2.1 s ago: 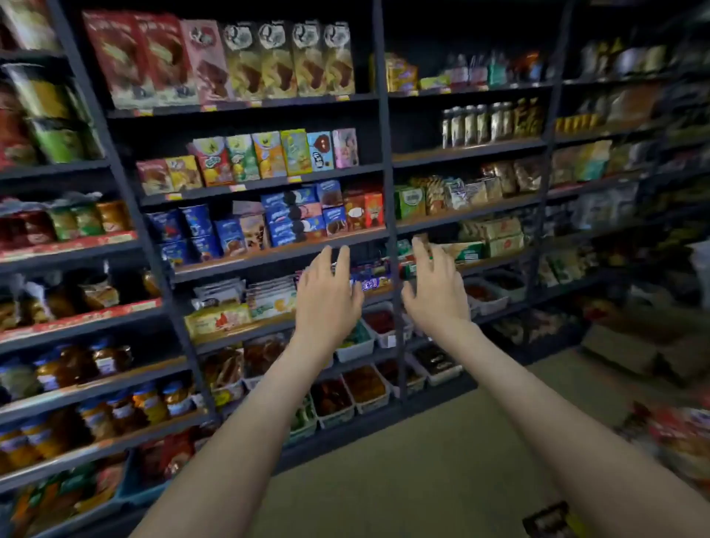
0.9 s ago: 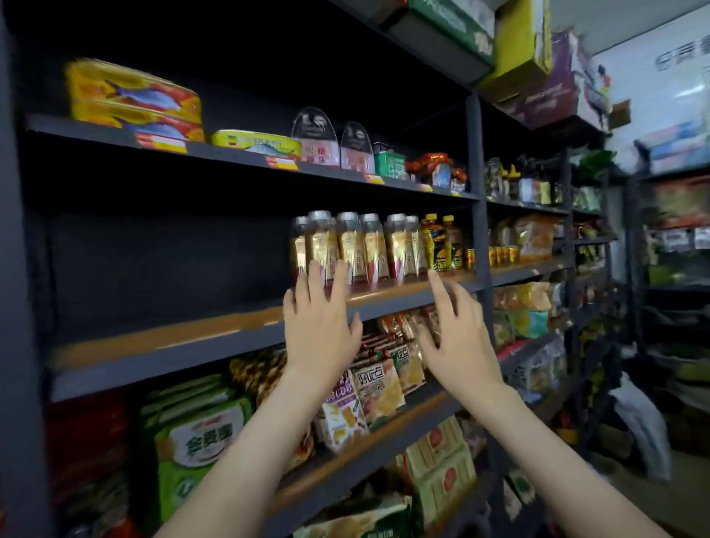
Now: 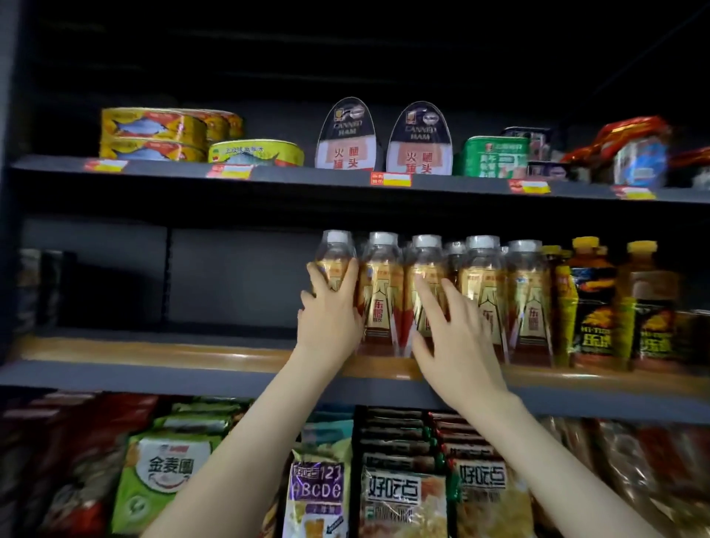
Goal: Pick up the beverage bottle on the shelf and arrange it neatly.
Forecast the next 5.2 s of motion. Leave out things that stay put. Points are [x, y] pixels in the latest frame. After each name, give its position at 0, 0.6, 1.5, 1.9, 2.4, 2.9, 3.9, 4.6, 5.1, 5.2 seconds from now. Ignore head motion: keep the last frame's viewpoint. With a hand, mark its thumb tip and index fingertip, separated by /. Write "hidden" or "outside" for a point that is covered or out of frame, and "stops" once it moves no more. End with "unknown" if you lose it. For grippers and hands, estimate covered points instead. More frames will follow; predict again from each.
gold and red drink bottle: [336, 288] [335, 285] outside outside outside outside outside [56, 273] [119, 270] [130, 281]
left hand: [350, 305]/[350, 255] [352, 307]/[353, 239] outside/[270, 465] outside outside outside outside/[123, 500] [164, 329]/[147, 247] [196, 308]/[198, 239] [188, 300]/[200, 244]
right hand: [415, 326]/[422, 271] [386, 322]/[398, 261] outside/[328, 494] outside outside outside outside/[96, 514] [183, 288]/[175, 217] [182, 297]/[202, 217] [188, 307]/[208, 232]

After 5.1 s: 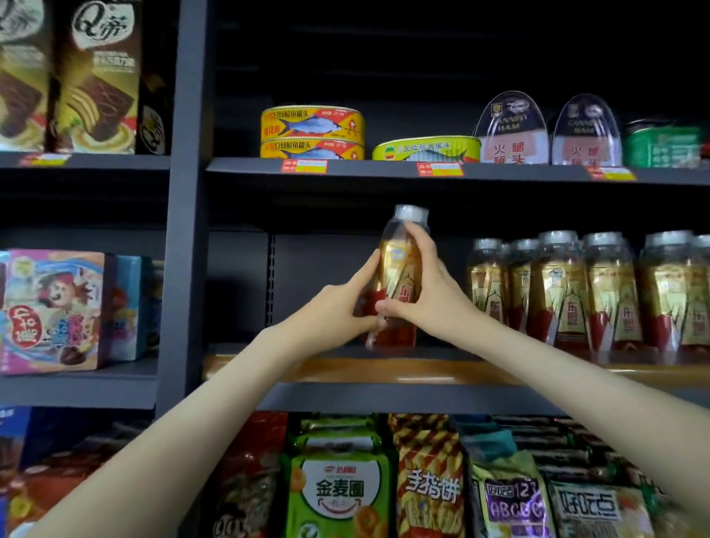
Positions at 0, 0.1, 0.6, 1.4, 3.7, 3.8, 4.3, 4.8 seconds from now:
gold and red drink bottle: [401, 277] [391, 291] [393, 295] stops
gold and red drink bottle: [488, 288] [488, 288] [488, 288] [488, 288] outside outside outside outside
left hand: [389, 317]/[382, 243] [370, 308]/[376, 248] [316, 259]/[340, 199] [374, 360]/[349, 353] outside outside outside outside
right hand: [375, 305]/[401, 219] [369, 316]/[387, 236] [382, 329]/[386, 254] [458, 278]/[471, 223] outside outside outside outside

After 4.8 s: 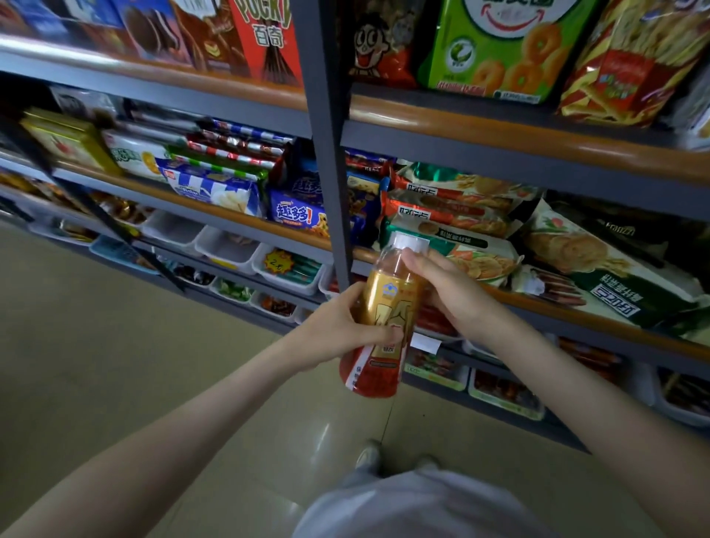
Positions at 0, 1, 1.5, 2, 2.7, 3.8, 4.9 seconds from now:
gold and red drink bottle: [385, 316] [393, 264] [420, 183] hidden hidden outside hidden
left hand: [406, 337]/[392, 298] [399, 259]/[401, 259] [420, 196]/[427, 121] unknown
right hand: [398, 252]/[386, 254] [397, 267]/[374, 274] [420, 209]/[491, 60] unknown

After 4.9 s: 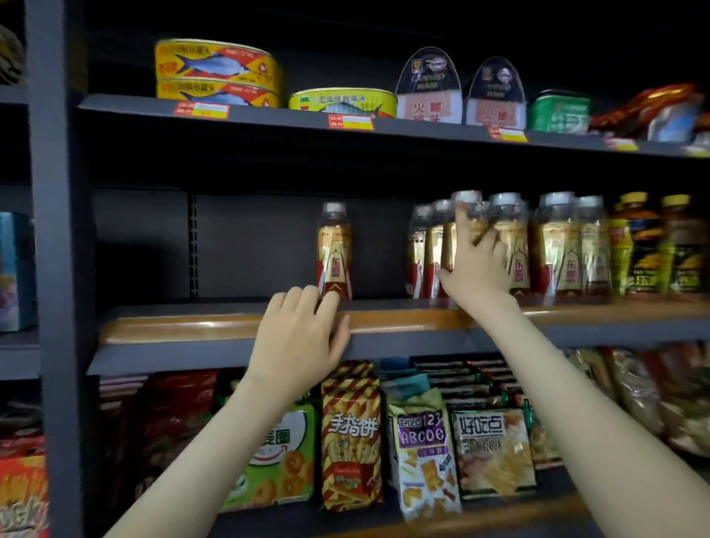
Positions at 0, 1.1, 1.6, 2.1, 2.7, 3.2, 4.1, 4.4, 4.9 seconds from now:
gold and red drink bottle: [468, 246] [370, 482] outside outside outside outside outside [201, 508] [322, 250]
left hand: [343, 313]/[324, 309] [381, 461]/[367, 393] outside outside outside outside outside outside/[196, 418] [309, 321]/[296, 200]
right hand: [440, 268]/[465, 200] [352, 536]/[406, 388] outside outside outside outside outside [217, 514]/[287, 364] [305, 284]/[355, 195]

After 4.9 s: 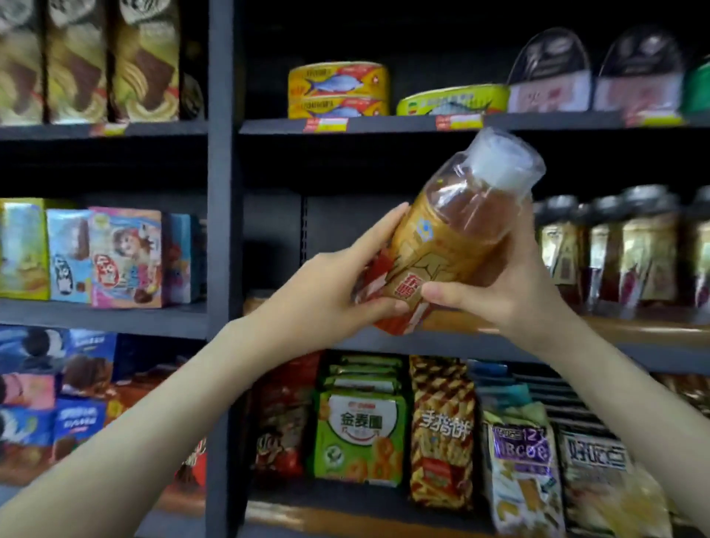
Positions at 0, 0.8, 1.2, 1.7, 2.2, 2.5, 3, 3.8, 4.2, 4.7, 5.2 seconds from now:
gold and red drink bottle: [446, 238] [434, 238] [426, 247] [439, 247] stops
gold and red drink bottle: [560, 250] [560, 250] [560, 250] [560, 250] [540, 246] [546, 214] [504, 306] outside outside outside outside
left hand: [415, 307]/[408, 196] [398, 297]/[406, 266] [402, 295]/[405, 265] [440, 302]/[424, 284] [441, 315]/[423, 295] [447, 299]/[430, 281] [538, 375]/[489, 289] outside outside outside outside
right hand: [415, 272]/[464, 190] [431, 263]/[457, 170] [422, 262]/[437, 192] [521, 256]/[535, 194] [543, 251]/[519, 206] [545, 236]/[509, 192] [488, 334]/[540, 224] outside outside outside outside

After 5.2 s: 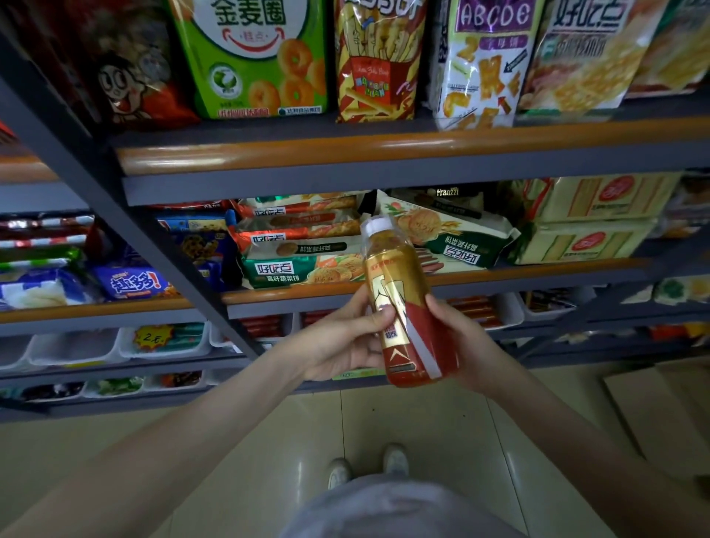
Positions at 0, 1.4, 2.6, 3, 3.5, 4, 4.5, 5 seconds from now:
gold and red drink bottle: hidden hidden hidden outside hidden hidden [589, 107] [388, 317]

